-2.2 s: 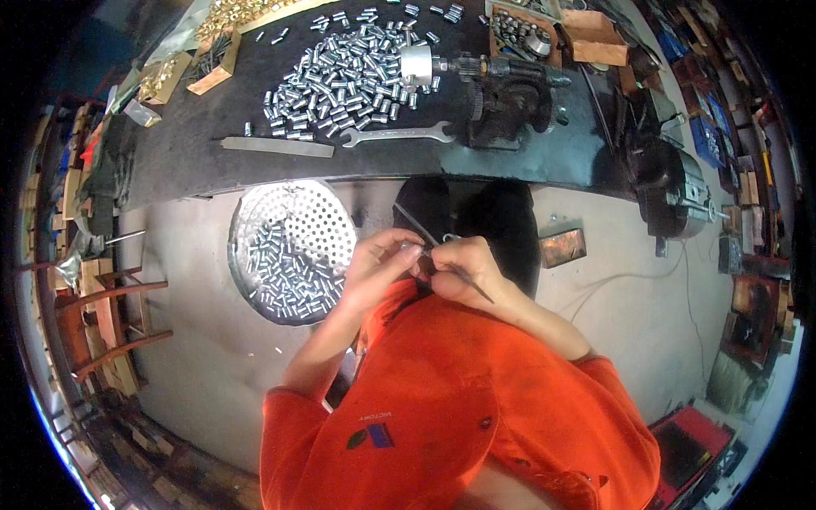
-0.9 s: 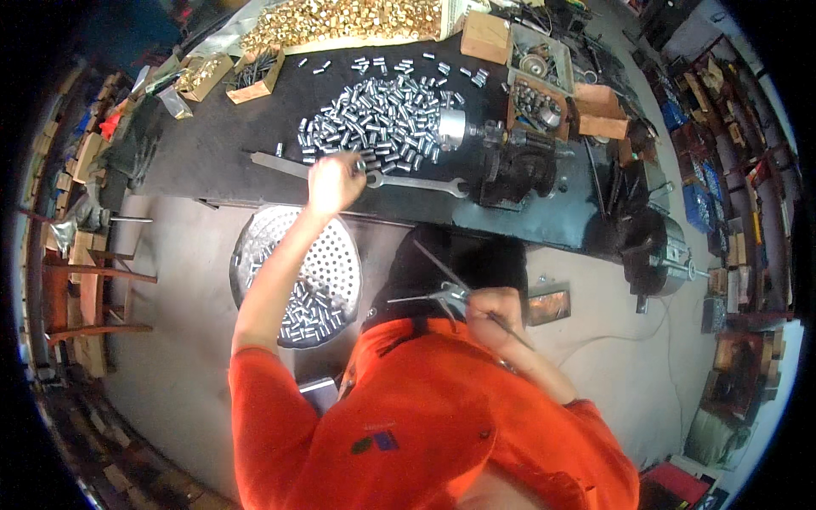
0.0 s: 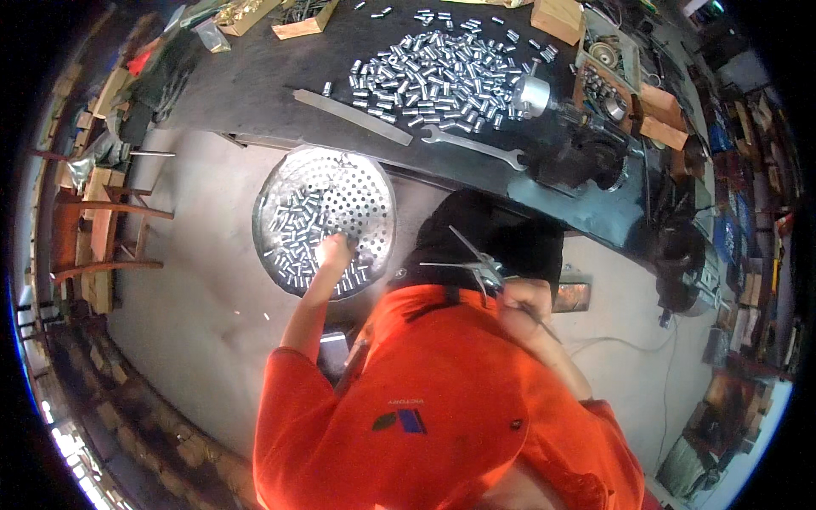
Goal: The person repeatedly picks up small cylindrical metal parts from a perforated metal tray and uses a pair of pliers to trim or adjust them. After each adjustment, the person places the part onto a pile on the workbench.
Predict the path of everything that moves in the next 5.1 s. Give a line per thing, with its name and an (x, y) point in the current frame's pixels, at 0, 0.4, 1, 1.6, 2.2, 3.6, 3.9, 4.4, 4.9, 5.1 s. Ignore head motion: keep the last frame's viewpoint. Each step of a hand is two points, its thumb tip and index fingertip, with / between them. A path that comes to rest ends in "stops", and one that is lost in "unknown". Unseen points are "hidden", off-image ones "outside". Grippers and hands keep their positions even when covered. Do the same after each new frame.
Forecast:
thin metal hand file: (506, 280) (504, 286) (494, 276) (491, 276) (492, 270) (493, 288) (505, 268) (516, 260) (506, 253) (505, 258)
air blow gun: (487, 268) (487, 268) (487, 268) (495, 264) (497, 263) (502, 269) (502, 269) (502, 269) (503, 280) (503, 294)
small cylindrical metal part: hidden hidden (436, 251) (463, 268) (471, 265) (448, 247) (437, 208) (454, 124) (497, 252) (495, 256)
left hand: (356, 241)/(344, 244) (357, 248)/(352, 244) (424, 234)/(438, 249) (455, 262)/(460, 260) (467, 258)/(469, 257) (436, 250)/(449, 240) (433, 213)/(441, 201) (455, 137)/(456, 124) (490, 249)/(503, 252) (492, 263)/(504, 256)
right hand: (501, 308)/(519, 308) (500, 309)/(517, 310) (487, 295)/(504, 296) (481, 300)/(496, 298) (479, 296)/(491, 292) (478, 300)/(493, 303) (503, 290)/(519, 294) (510, 277)/(524, 284) stops

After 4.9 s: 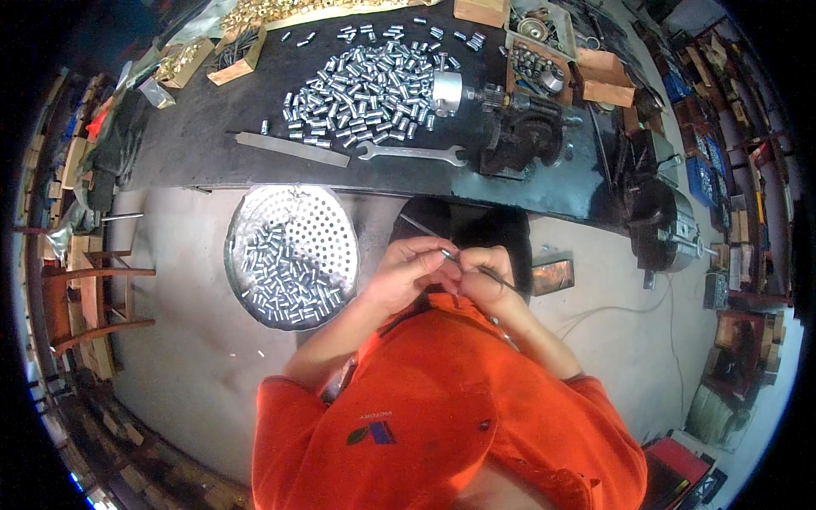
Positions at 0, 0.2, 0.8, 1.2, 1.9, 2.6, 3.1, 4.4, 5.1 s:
thin metal hand file: (459, 252) (459, 258) (459, 270) (455, 277) (451, 278) (448, 279) (459, 275) (466, 287) (460, 292)
air blow gun: (460, 280) (465, 293) (449, 269) stops
small cylindrical metal part: (447, 254) (447, 259) (345, 253) hidden hidden hidden hidden hidden hidden
small cylindrical metal part: hidden hidden hidden hidden (378, 265) (423, 275) (408, 260) (348, 143) (298, 252)
left hand: (438, 253)/(454, 253) (444, 266)/(457, 256) (351, 259)/(352, 252) (320, 269)/(317, 266) (366, 258)/(377, 255) (415, 269)/(416, 269) (415, 270)/(417, 259) (353, 147)/(349, 135) (298, 255)/(299, 246)
right hand: (463, 276)/(475, 284) (463, 275)/(479, 284) (464, 289)/(475, 296) (459, 293)/(469, 300) (449, 297)/(463, 298) (443, 302)/(456, 300) (455, 294)/(470, 295) (460, 307)/(477, 309) (461, 314)/(478, 311)

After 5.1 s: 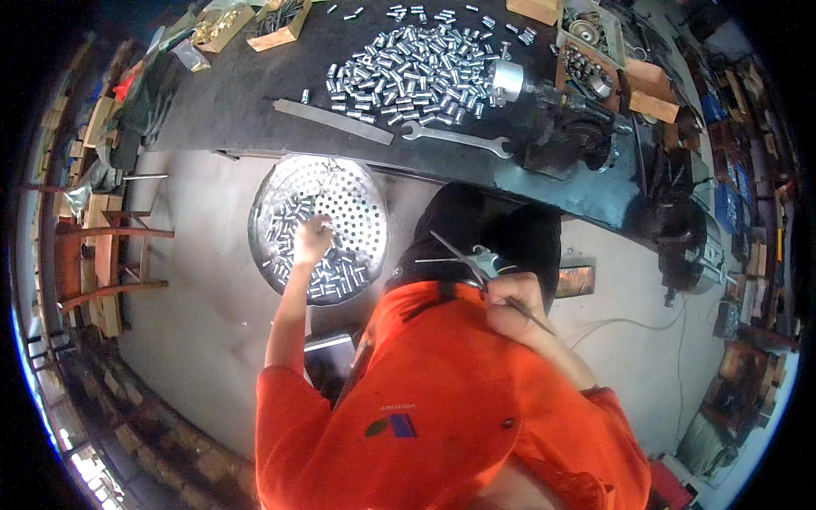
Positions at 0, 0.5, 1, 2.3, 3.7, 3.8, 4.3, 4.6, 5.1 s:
thin metal hand file: (493, 283) (494, 282) (488, 272) (491, 268) (505, 272) (501, 286) (477, 276) (503, 262) (501, 256)
air blow gun: (483, 261) (483, 261) (483, 261) (495, 257) (504, 262) stops
small cylindrical metal part: hidden hidden (428, 243) (463, 264) (425, 222) (417, 222) (440, 240) (418, 185) (457, 199)
left hand: (326, 228)/(328, 220) (340, 246)/(335, 242) (426, 252)/(429, 233) (456, 254)/(454, 265) (429, 229)/(433, 216) (419, 226)/(422, 215) (429, 245)/(440, 232) (414, 188)/(421, 175) (463, 193)/(467, 181)
right hand: (492, 306)/(510, 305) (492, 303)/(510, 305) (483, 293)/(501, 293) (485, 297)/(500, 295) (499, 294)/(515, 297) (500, 311)/(520, 310) (465, 292)/(481, 289) (494, 279)/(510, 284) (498, 275)/(511, 283)

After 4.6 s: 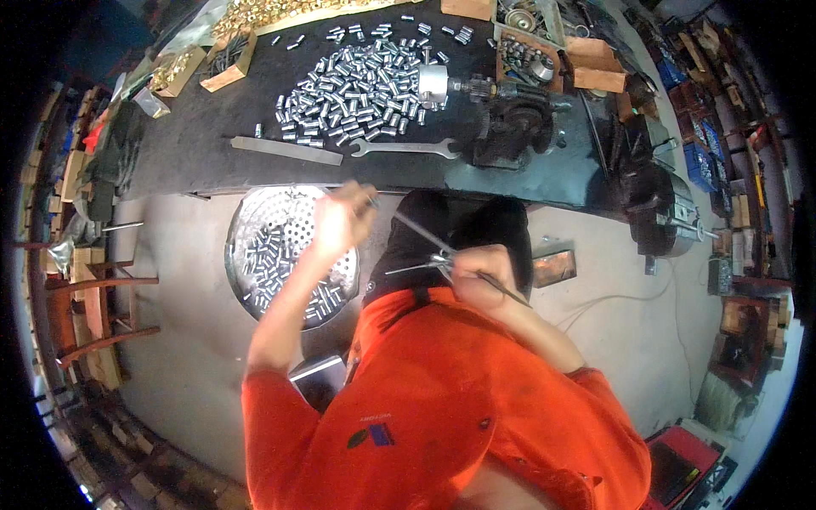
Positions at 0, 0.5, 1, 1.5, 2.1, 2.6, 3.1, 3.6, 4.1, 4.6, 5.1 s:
thin metal hand file: (462, 260) (460, 255) (458, 249) (450, 263) (454, 266) (460, 268) (443, 273) (440, 278) (445, 273) (455, 297) (440, 286)
air blow gun: (444, 264) (444, 264) (457, 276) (454, 286) (450, 261) stops
small cylindrical metal part: (371, 200) (404, 207) (445, 249) (441, 266) hidden hidden hidden hidden hidden hidden hidden
small cylindrical metal part: hidden hidden hidden hidden hidden hidden (383, 262) (408, 275) (412, 266) (375, 249) (373, 253)
left hand: (368, 204)/(372, 190) (408, 201)/(413, 188) (428, 245)/(443, 241) (425, 262)/(435, 260) (327, 281)/(321, 282) (339, 275)/(330, 275) (371, 253)/(384, 254) (398, 261)/(405, 266) (416, 272)/(417, 260) (379, 251)/(378, 240) (380, 263)/(379, 247)
right hand: (456, 279)/(472, 280) (459, 274)/(474, 280) (465, 267)/(478, 274) (458, 277)/(469, 285) (461, 284)/(474, 290) (461, 285)/(474, 292) (441, 293)/(456, 292) (434, 301)/(451, 295) (442, 291)/(457, 291) (460, 327)/(479, 316) (443, 310)/(458, 306)

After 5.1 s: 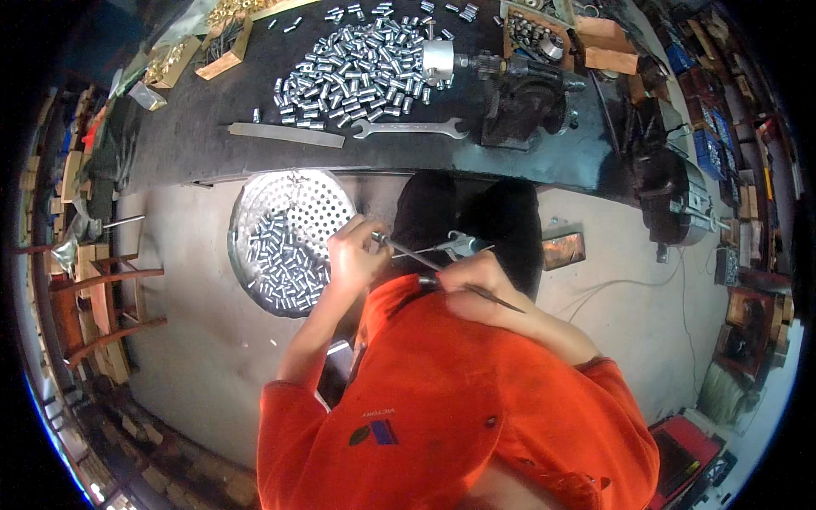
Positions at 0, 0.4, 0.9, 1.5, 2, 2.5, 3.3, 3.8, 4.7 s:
thin metal hand file: (449, 273) (460, 275) (451, 267) (474, 252) (463, 235) (462, 240) (463, 252) (457, 258) (451, 261)
air blow gun: (460, 246) (460, 246) (460, 246) (460, 246) (467, 272) (470, 272) (457, 244) stops
small cylindrical metal part: (379, 237) (380, 230) (394, 235) (344, 104) (449, 235) (450, 240) hidden hidden hidden
small cylindrical metal part: hidden hidden hidden hidden hidden hidden hidden (399, 251) (419, 258)
left hand: (386, 248)/(385, 231) (384, 235)/(383, 223) (392, 243)/(392, 227) (344, 112)/(343, 96) (442, 221)/(451, 235) (431, 243)/(440, 231) (349, 269)/(347, 266) (391, 253)/(396, 242) (419, 261)/(424, 252)
right hand: (451, 297)/(467, 294) (461, 298)/(481, 292) (446, 289)/(461, 284) (473, 270)/(490, 274) (465, 258)/(478, 264) (469, 254)/(480, 265) (467, 267)/(481, 276) (453, 276)/(469, 277) (449, 286)/(460, 282)

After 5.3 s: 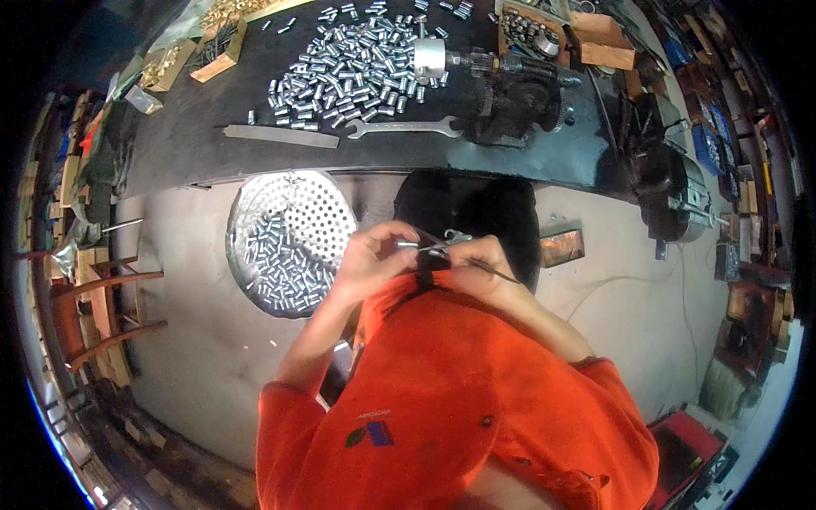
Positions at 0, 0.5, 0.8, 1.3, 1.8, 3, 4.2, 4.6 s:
thin metal hand file: (465, 256) (459, 279) (459, 274) (440, 267) (456, 268) (456, 268) (451, 257) (465, 278)
small cylindrical metal part: (407, 245) (379, 231) (376, 232) (401, 237) (309, 67) hidden hidden hidden
small cylindrical metal part: hidden hidden hidden hidden hidden hidden (417, 252) (376, 232)
left hand: (412, 251)/(413, 237) (379, 236)/(381, 223) (378, 238)/(377, 225) (397, 247)/(400, 231) (329, 71)/(325, 59) (315, 245)/(310, 241) (423, 260)/(424, 245) (376, 234)/(377, 221)
right hand: (456, 273)/(472, 276) (464, 305)/(482, 300) (463, 297)/(480, 298) (436, 283)/(454, 277) (459, 292)/(475, 287) (460, 291)/(476, 288) (446, 278)/(462, 278) (471, 311)/(494, 299)

